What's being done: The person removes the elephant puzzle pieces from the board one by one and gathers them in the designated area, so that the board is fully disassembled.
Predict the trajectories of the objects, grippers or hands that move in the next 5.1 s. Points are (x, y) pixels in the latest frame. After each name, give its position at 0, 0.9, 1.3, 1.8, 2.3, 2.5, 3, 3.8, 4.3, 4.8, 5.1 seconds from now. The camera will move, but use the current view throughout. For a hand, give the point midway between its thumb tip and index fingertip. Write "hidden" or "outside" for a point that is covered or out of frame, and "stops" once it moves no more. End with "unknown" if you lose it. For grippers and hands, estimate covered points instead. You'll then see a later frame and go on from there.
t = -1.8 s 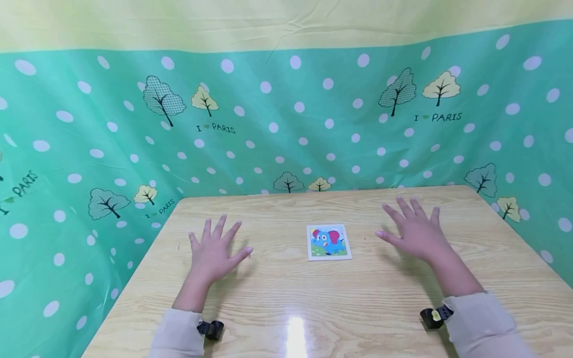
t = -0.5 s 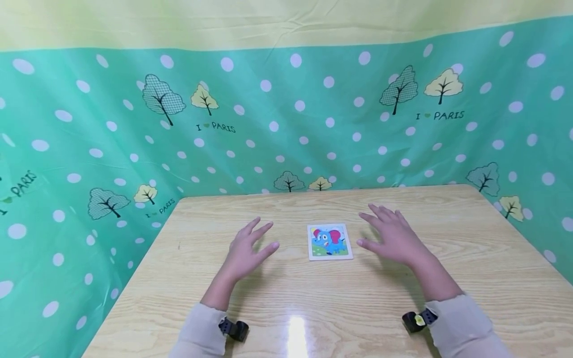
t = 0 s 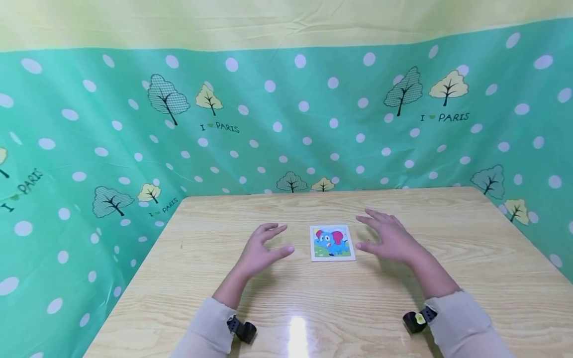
left hand: (286, 238) (310, 245) (316, 244) (321, 244) (328, 244) (331, 243) stops
right hand: (356, 232) (352, 230) (346, 233) (343, 235) (342, 236) (343, 237) (343, 237) (343, 237) (343, 236) stops

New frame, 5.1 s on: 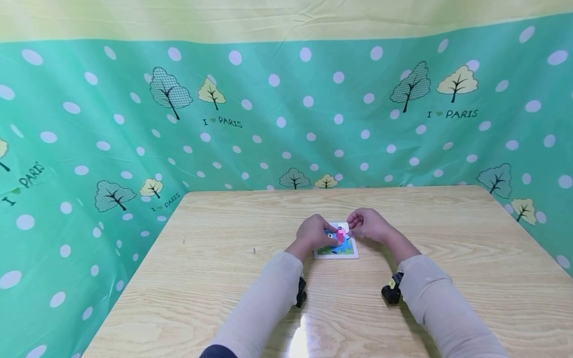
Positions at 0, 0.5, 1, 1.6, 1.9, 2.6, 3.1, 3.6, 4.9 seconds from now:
white and pink corner puzzle piece: (345, 230) (344, 229) (344, 229) (347, 225) (352, 223) (362, 216) (366, 210) stops
right hand: (347, 230) (345, 229) (345, 229) (349, 225) (354, 224) (365, 217) (369, 209) stops

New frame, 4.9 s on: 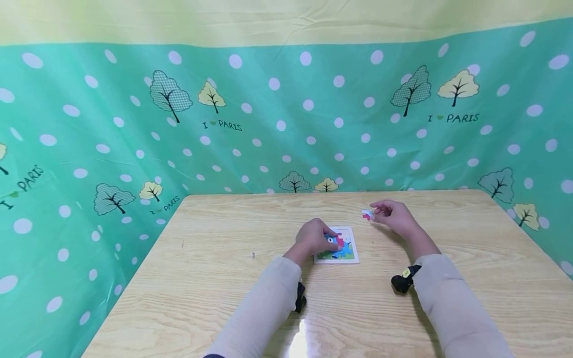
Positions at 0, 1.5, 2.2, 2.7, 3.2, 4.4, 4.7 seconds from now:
right hand: (371, 213) (360, 223) (353, 231) (348, 241) (348, 249) stops

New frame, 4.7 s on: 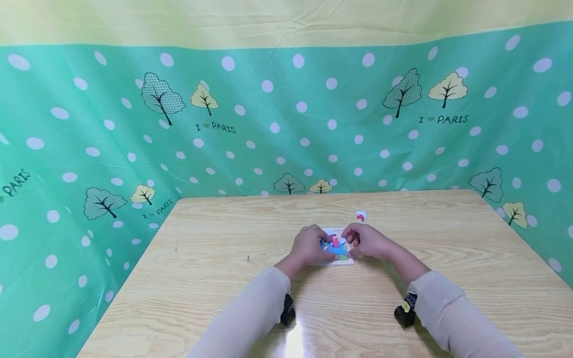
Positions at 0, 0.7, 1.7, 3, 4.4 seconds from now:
pink, blue and white edge puzzle piece: (341, 243) (341, 242) (342, 239) (361, 227) (378, 216)
right hand: (343, 249) (343, 241) (346, 238) (365, 226) (380, 218)

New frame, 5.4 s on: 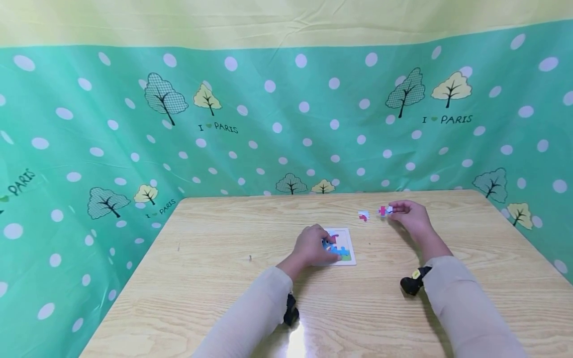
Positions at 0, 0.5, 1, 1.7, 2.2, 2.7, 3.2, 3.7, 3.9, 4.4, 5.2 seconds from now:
right hand: (389, 212) (386, 215) (385, 214) (385, 214) (384, 214) (380, 213) (375, 214) (370, 220) (368, 223) (364, 229) (344, 245)

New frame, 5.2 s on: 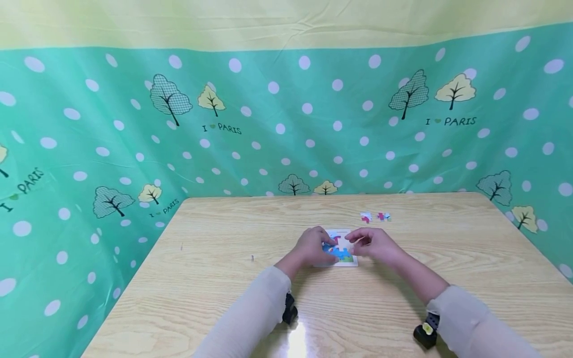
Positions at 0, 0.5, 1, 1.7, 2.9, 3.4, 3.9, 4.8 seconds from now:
blue and green corner puzzle piece: (346, 257) (346, 257) (346, 256) (347, 255) (355, 251) (363, 245) (372, 238) (391, 227)
right hand: (346, 247) (345, 257) (346, 257) (346, 256) (354, 246) (362, 242) (372, 234) (393, 224)

